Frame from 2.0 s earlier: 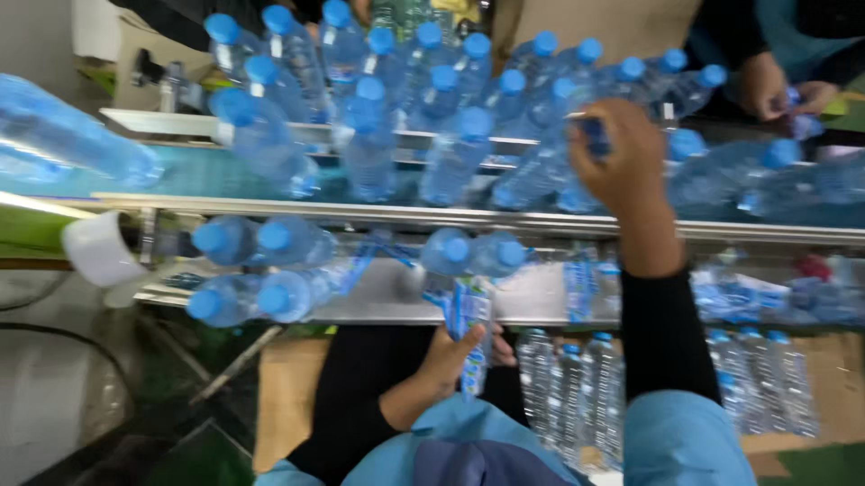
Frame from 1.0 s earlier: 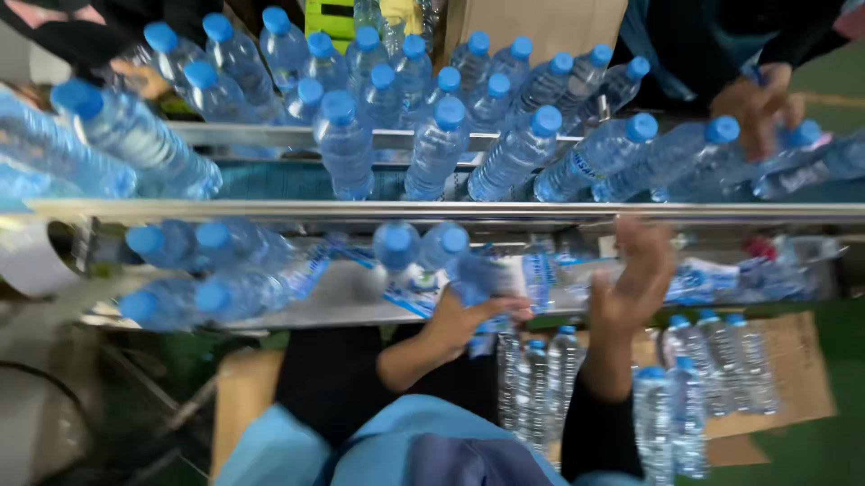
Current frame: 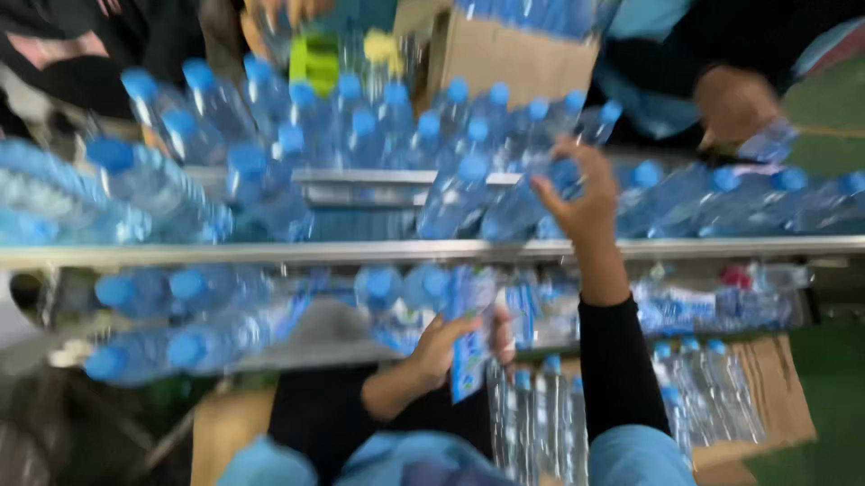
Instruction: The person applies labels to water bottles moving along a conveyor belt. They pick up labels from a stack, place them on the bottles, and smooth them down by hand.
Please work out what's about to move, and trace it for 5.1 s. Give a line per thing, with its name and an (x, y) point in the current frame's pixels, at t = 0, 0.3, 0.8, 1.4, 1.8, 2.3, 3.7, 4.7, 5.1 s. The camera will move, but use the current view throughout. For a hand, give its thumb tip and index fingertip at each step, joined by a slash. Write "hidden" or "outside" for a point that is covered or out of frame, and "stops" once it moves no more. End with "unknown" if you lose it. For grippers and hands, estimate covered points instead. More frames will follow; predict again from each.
stack of blue sleeve labels: (472, 331) (459, 321) (482, 336) (463, 354) (496, 314) (468, 302) (523, 281) (519, 279) (524, 284)
blue sleeve label: (564, 180) (586, 214) (586, 214) hidden hidden hidden hidden hidden hidden
blue sleeve label: hidden hidden (505, 316) (489, 328) (568, 232) (561, 196) hidden hidden hidden
left hand: (488, 322)/(509, 316) (464, 317)/(475, 309) (518, 340)/(510, 325) (475, 325)/(476, 340) (507, 284)/(525, 317) (481, 294)/(505, 283) (547, 270)/(542, 263) (545, 271)/(535, 261) (535, 259)/(551, 273)
right hand: (530, 176)/(556, 151) (542, 186)/(638, 163) (506, 354)/(522, 349) (506, 339)/(518, 329) (584, 250)/(589, 249) (559, 187)/(594, 158) (606, 260)/(657, 216) (567, 265)/(607, 220) (623, 196)/(623, 185)

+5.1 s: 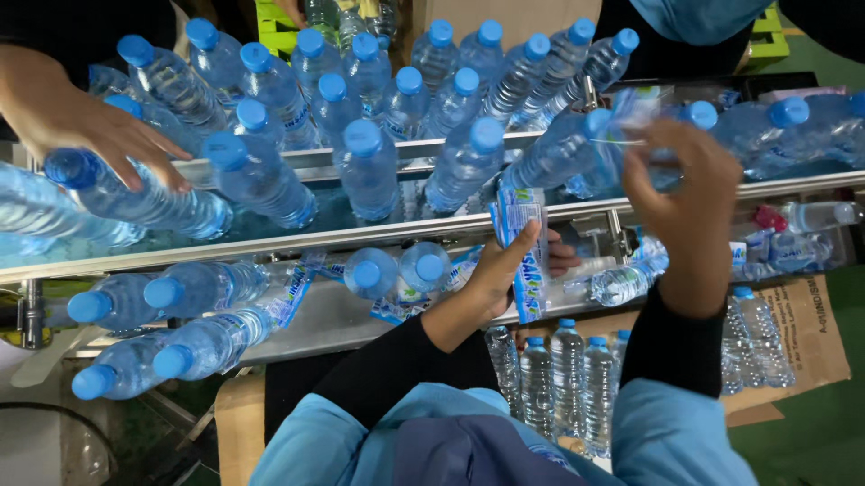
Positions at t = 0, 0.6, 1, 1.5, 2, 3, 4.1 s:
stack of blue sleeve labels: (524, 252) (516, 241) (514, 253) (505, 239) (510, 250) (500, 265) (440, 256)
blue sleeve label: (627, 132) (623, 155) (623, 155) hidden hidden hidden hidden
blue sleeve label: hidden hidden (589, 189) (563, 157) hidden hidden hidden
left hand: (535, 225)/(554, 237) (540, 229)/(548, 224) (517, 213)/(542, 231) (522, 227)/(528, 205) (520, 225)/(540, 224) (503, 240)/(536, 237) (444, 223)/(462, 207)
right hand: (636, 147)/(637, 133) (641, 182)/(762, 158) (614, 193)/(631, 189) (561, 184)/(643, 127) (640, 177)/(647, 175) (570, 153)/(575, 159) (470, 139)/(473, 135)

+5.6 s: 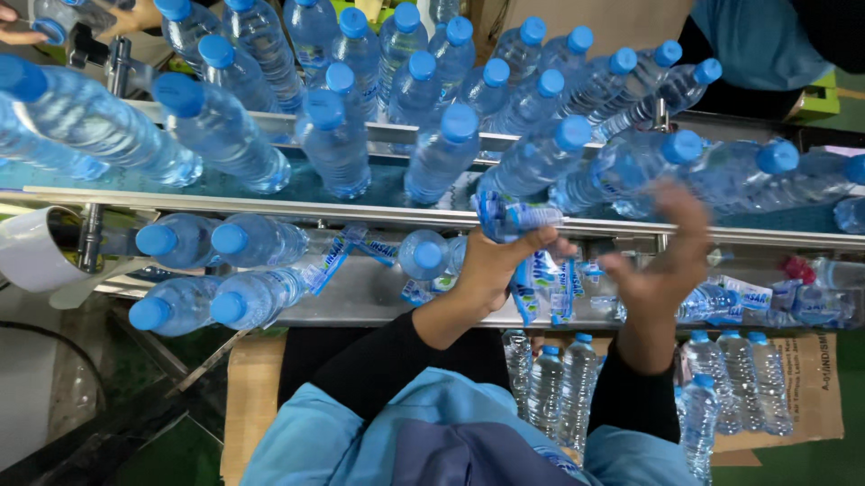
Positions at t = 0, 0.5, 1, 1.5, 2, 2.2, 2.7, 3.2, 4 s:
stack of blue sleeve labels: (524, 250) (511, 253) (512, 245) (503, 246) (527, 265) (535, 262) (550, 262) (536, 260) (552, 278)
blue sleeve label: hidden (539, 139) (571, 169) (571, 169) hidden hidden hidden hidden hidden
blue sleeve label: hidden hidden hidden (548, 204) (678, 152) (674, 145) (681, 187) (681, 187) hidden
blue sleeve label: hidden hidden hidden hidden hidden hidden hidden (599, 231) (696, 171)
left hand: (553, 234)/(555, 232) (522, 231)/(530, 203) (535, 228)/(523, 211) (533, 226)/(525, 206) (543, 259)/(564, 221) (555, 258)/(568, 215) (580, 248)/(574, 242) (562, 229)/(553, 221) (572, 278)/(595, 235)
right hand: (602, 254)/(657, 199) (543, 124)/(546, 118) (525, 257)/(567, 214) (567, 216)/(578, 213) (681, 162)/(687, 174) (689, 149)/(712, 127) (577, 261)/(596, 243) (628, 230)/(643, 224) (696, 168)/(789, 127)

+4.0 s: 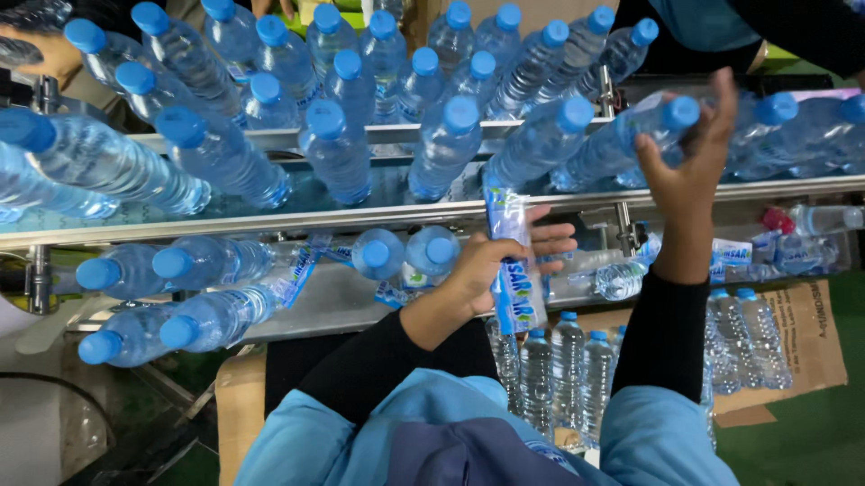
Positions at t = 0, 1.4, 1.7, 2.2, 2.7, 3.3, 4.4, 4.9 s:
stack of blue sleeve labels: (514, 259) (519, 267) (508, 254) (501, 259) (485, 259) (503, 294) (462, 244) (459, 252)
blue sleeve label: hidden (547, 119) (556, 156) hidden hidden hidden hidden hidden
blue sleeve label: hidden hidden hidden (574, 160) (514, 157) hidden hidden hidden
blue sleeve label: hidden hidden hidden hidden hidden hidden (539, 144) (586, 86)
left hand: (533, 256)/(552, 210) (534, 261)/(557, 220) (528, 230)/(547, 215) (521, 219)/(538, 232) (509, 224)/(518, 203) (493, 225)/(532, 247) (477, 205)/(502, 210) (477, 223)/(494, 219)
right hand: (640, 130)/(720, 75) (558, 98)/(565, 97) (556, 175)/(667, 131) (588, 184)/(594, 184) (509, 174)/(598, 97) (548, 104)/(546, 102) (574, 146)/(584, 155) (627, 87)/(630, 83)

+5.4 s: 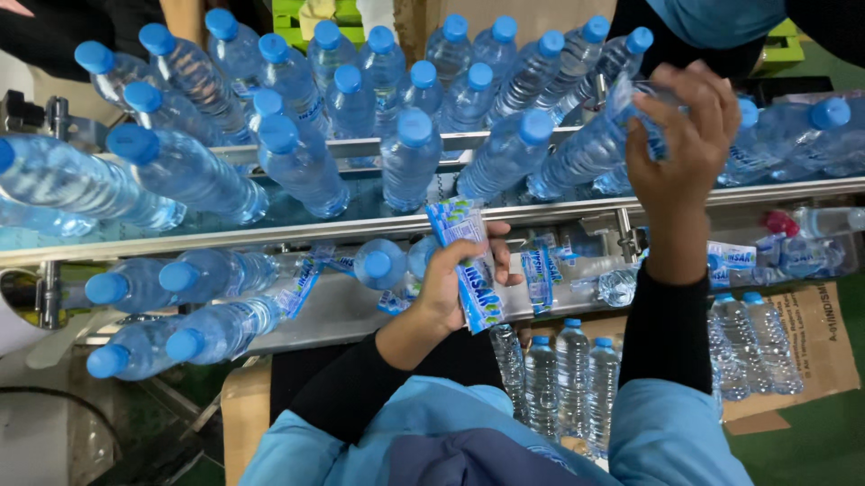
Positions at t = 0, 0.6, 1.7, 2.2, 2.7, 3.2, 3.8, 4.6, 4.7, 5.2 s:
stack of blue sleeve labels: (469, 263) (502, 249) (481, 243) (466, 245) (489, 232) (480, 247) (513, 246) (535, 252) (537, 248) (532, 255)
blue sleeve label: (626, 113) (650, 155) hidden hidden hidden hidden hidden hidden hidden hidden
blue sleeve label: hidden hidden (493, 222) (511, 125) (555, 160) hidden hidden hidden hidden hidden
blue sleeve label: hidden hidden hidden hidden hidden (558, 133) (607, 153) hidden hidden hidden
left hand: (487, 246)/(507, 231) (540, 238)/(525, 212) (509, 228)/(501, 210) (490, 242)/(506, 210) (515, 230)/(508, 217) (505, 241)/(523, 212) (540, 235)/(546, 242) (560, 245)/(574, 228) (566, 237)/(578, 234) (550, 224)/(572, 244)
right hand: (639, 107)/(638, 100) (516, 265)/(529, 226) (512, 238)/(519, 228) (524, 109)/(523, 96) (508, 244)/(530, 229) (567, 129)/(587, 89) (600, 171)/(715, 122) (621, 146)/(736, 86) (628, 163)/(759, 119) (717, 166)/(722, 171)

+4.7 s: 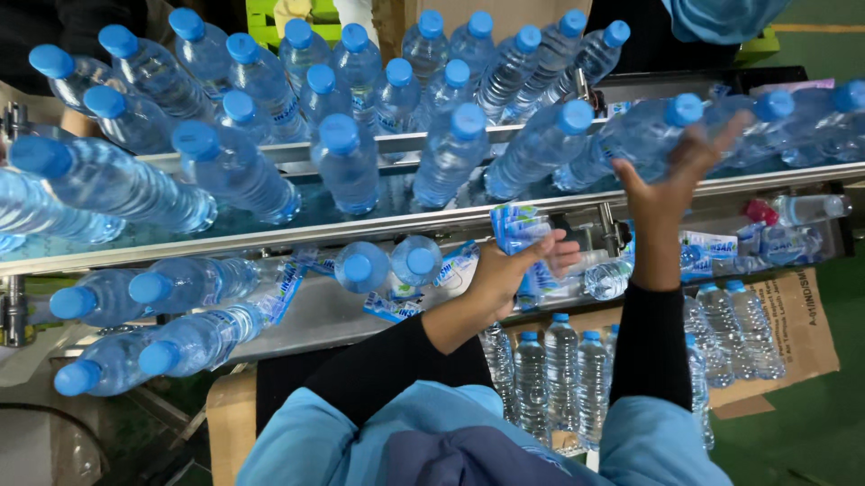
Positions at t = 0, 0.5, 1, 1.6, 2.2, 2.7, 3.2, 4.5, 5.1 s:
blue sleeve label: hidden (674, 156) (657, 144) (657, 144) hidden hidden hidden hidden hidden
blue sleeve label: hidden hidden hidden hidden hidden (601, 132) (583, 151) hidden hidden
left hand: (552, 239)/(565, 235) (536, 226)/(559, 245) (540, 242)/(552, 227) (538, 224)/(560, 247) (549, 241)/(559, 244) (513, 213)/(563, 239) (539, 231)/(551, 235) (559, 243)/(539, 241) (545, 245)/(545, 241)
right hand: (612, 164)/(740, 119) (700, 166)/(705, 171) (631, 145)/(750, 115) (656, 182)/(662, 187) (648, 184)/(765, 172) (593, 163)/(613, 160) (574, 169)/(668, 110) (580, 247)/(636, 194) (645, 212)/(654, 214)

